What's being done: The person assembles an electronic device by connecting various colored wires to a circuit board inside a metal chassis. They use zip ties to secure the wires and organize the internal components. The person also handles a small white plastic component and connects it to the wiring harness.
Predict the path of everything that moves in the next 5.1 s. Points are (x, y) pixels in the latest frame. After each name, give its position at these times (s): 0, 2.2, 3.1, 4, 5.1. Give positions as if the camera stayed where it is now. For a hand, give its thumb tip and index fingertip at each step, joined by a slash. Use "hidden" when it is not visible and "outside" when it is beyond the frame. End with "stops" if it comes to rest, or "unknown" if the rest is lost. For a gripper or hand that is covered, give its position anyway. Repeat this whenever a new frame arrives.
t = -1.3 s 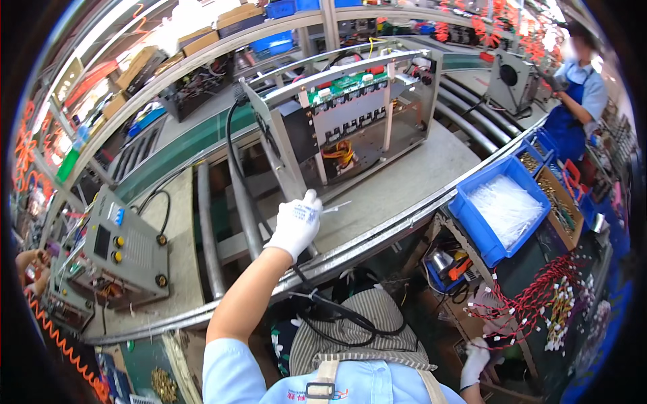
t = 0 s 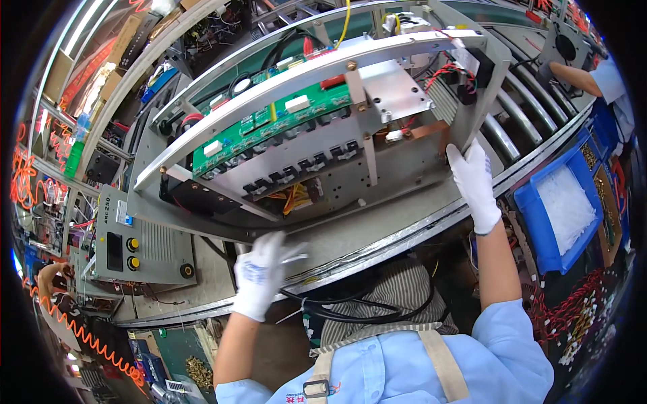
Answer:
gray metal chassis with circuit board: (313, 141) (323, 142) (280, 151) stops
left hand: (278, 253)/(281, 236) (200, 240)/(210, 225) (312, 301)/(322, 281) (314, 298)/(323, 279) (312, 306)/(318, 283)
right hand: (450, 151)/(451, 140) (518, 15)/outside (491, 229)/(502, 194) (258, 302)/(222, 259) (202, 319)/(177, 302)

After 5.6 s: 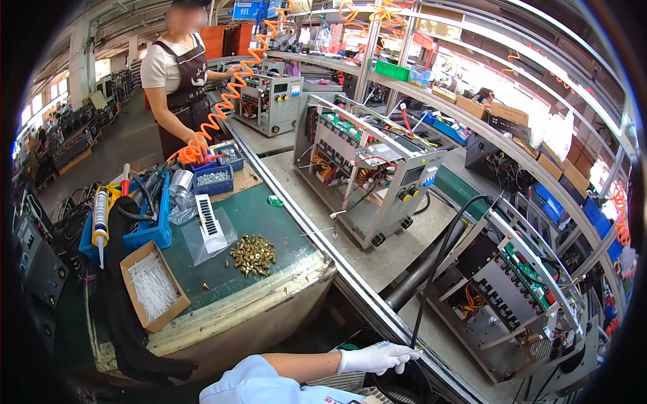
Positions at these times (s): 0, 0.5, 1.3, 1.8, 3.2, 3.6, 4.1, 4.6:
red and black twisted wire with white connectors: hidden hidden (390, 261) (333, 337) (394, 296) (399, 293) (390, 295) (426, 265)
left hand: (407, 359)/(418, 356) (456, 354)/(470, 340) (413, 331)/(423, 311) (423, 355)/(430, 346) (444, 302)/(448, 296) (442, 299)/(445, 294) (440, 303)/(443, 296) (429, 254)/(432, 237)

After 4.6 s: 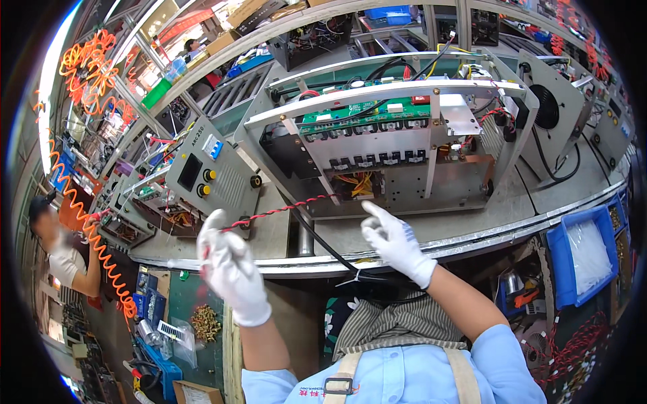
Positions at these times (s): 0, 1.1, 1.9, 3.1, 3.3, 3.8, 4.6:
red and black twisted wire with white connectors: (273, 211) (291, 195) (316, 88) (272, 139) (272, 139) (272, 139) (278, 129)
long white zip tie: hidden (276, 199) hidden (322, 169) (293, 190) (295, 163) (304, 125)
thin white zip tie: hidden hidden hidden hidden hidden (321, 201) (363, 169)
left hand: (217, 236)/(217, 213) (285, 202)/(302, 218) (263, 164)/(272, 156) (281, 185)/(289, 169) (320, 194)/(331, 187) (321, 167)/(336, 166) (335, 120)/(353, 117)
right hand: (363, 232)/(365, 205) (255, 116)/(276, 120) (381, 14)/(379, 16) (356, 143)/(366, 155) (345, 140)/(355, 136) (393, 88)/(385, 84) (395, 74)/(392, 78)

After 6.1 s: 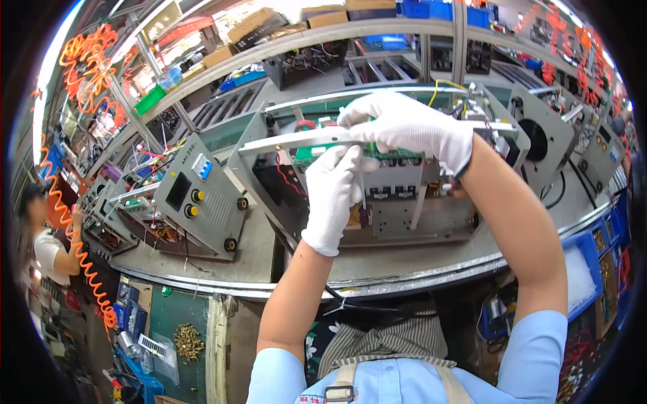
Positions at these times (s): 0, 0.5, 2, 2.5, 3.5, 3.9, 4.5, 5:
long white zip tie: (358, 167) (349, 134) (353, 167) stops
thin white zip tie: hidden hidden hidden (407, 227) (336, 209) (324, 214) (322, 223) (321, 224)
left hand: (359, 151)/(367, 151) (344, 145)/(354, 144) (412, 253)/(409, 233) (396, 245)/(396, 240) (308, 210)/(316, 215) (305, 212)/(310, 210) (316, 227)/(317, 222) (317, 229)/(317, 224)
right hand: (350, 136)/(346, 135) (362, 139)/(342, 126) (361, 131)/(332, 106) (408, 178)/(401, 142) (361, 207)/(354, 202) (335, 223)/(335, 212) (331, 224)/(330, 216) (325, 228)/(327, 219)

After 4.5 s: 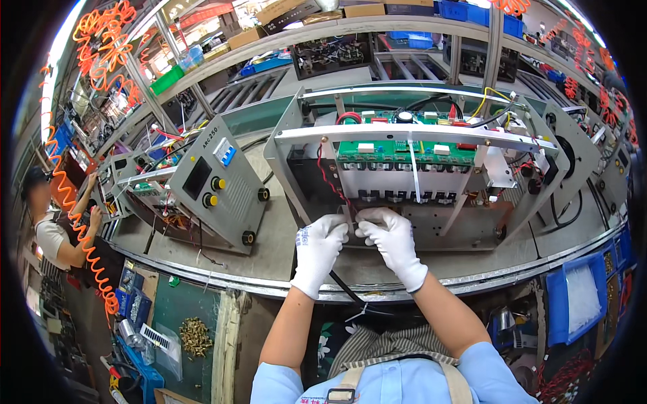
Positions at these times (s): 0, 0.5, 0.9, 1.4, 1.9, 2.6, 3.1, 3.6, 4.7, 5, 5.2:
small bunch of white zip ties: hidden hidden hidden hidden hidden (603, 289) (519, 260) (401, 295) (393, 285) (384, 261) (379, 268)
left hand: (344, 227)/(345, 221) (346, 228)/(346, 223) (346, 227)/(346, 221) (340, 217)/(339, 208) (306, 251)/(305, 239) (332, 262)/(333, 248) (420, 305)/(420, 249) (415, 304)/(410, 319) (377, 292)/(386, 279) (376, 263)/(375, 247) (369, 270)/(370, 261)
right hand: (361, 224)/(360, 215) (354, 228)/(356, 219) (355, 230)/(353, 224) (361, 221)/(357, 219) (567, 257)/(565, 252) (614, 269)/(611, 270) (541, 259)/(540, 235) (418, 299)/(409, 285) (423, 265)/(411, 261) (420, 254)/(409, 247) (393, 260)/(387, 246)

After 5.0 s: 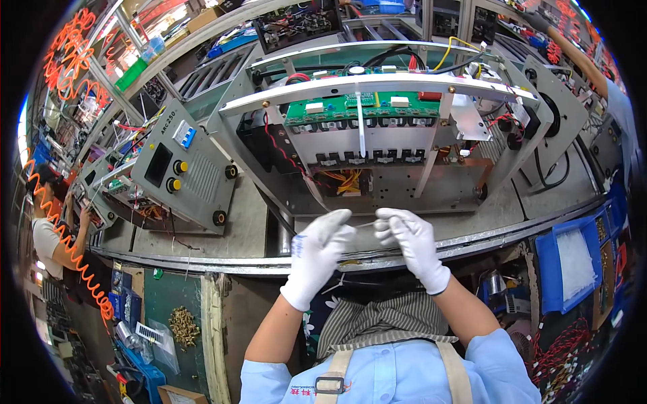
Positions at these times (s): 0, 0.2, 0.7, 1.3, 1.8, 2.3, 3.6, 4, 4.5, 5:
small bunch of white zip ties: (354, 228) (349, 236) (320, 205) (318, 198) (313, 201) (321, 194) (341, 192) (341, 184) (343, 191) (334, 199)
left hand: (346, 231)/(344, 215) (339, 239)/(340, 230) (314, 209)/(313, 198) (319, 205)/(322, 201) (317, 207)/(320, 207) (315, 205)/(318, 199) (349, 190)/(347, 188) (346, 188)/(348, 186) (354, 192)/(353, 188) (349, 197)/(332, 184)
right hand: (392, 219)/(380, 212) (363, 227)/(356, 212) (342, 175)/(348, 171) (341, 204)/(341, 183) (333, 203)/(337, 184) (342, 182)/(342, 176) (367, 189)/(366, 181) (369, 190)/(369, 183) (364, 194)/(361, 187) (383, 185)/(375, 186)

